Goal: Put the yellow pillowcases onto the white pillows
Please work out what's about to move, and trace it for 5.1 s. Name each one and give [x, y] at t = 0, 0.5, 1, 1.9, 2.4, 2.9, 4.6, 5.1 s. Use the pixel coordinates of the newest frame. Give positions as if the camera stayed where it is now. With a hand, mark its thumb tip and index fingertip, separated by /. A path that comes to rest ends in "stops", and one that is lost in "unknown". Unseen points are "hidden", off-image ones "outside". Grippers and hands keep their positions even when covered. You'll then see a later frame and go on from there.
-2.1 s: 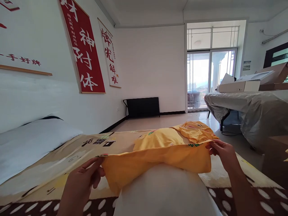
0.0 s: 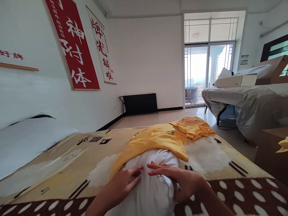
white pillow with navy side: [151, 180] [150, 172] [159, 159] [153, 155] [155, 166] [159, 172] [155, 177] [143, 175]
left hand: [142, 177]/[147, 168] [145, 177]/[145, 160] [131, 191]/[152, 163] [107, 152]/[107, 152] [127, 157]/[132, 161] [156, 170]/[158, 167] [139, 153]/[135, 166] [122, 154]/[122, 159]
right hand: [173, 202]/[148, 175] [169, 151]/[173, 158] [194, 140]/[185, 141] [198, 135]/[195, 135] [175, 150]/[171, 153] [160, 165]/[161, 171] outside [161, 166]/[158, 157]

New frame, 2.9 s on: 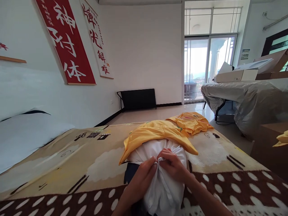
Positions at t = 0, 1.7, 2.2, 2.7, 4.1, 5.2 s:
white pillow with navy side: [158, 168] [153, 172] [140, 172] [150, 169] [149, 165] [168, 176]
left hand: [154, 166]/[157, 163] [137, 150]/[133, 162] [118, 151]/[119, 156] [142, 166]/[143, 165] [163, 182]/[160, 194] [149, 169]/[150, 173]
right hand: [159, 161]/[159, 167] outside [159, 162]/[157, 153] [159, 162]/[153, 156] [152, 185]/[149, 186] unknown

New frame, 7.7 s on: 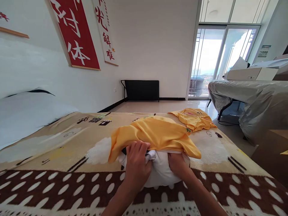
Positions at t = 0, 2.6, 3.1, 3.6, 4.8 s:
yellow pillowcase: [156, 134] [176, 116] [162, 101] [136, 72] [146, 185]
white pillow with navy side: [158, 167] [165, 150] [153, 141] [131, 124] [168, 149]
left hand: [144, 157]/[150, 151] [183, 180]/[182, 159] unknown

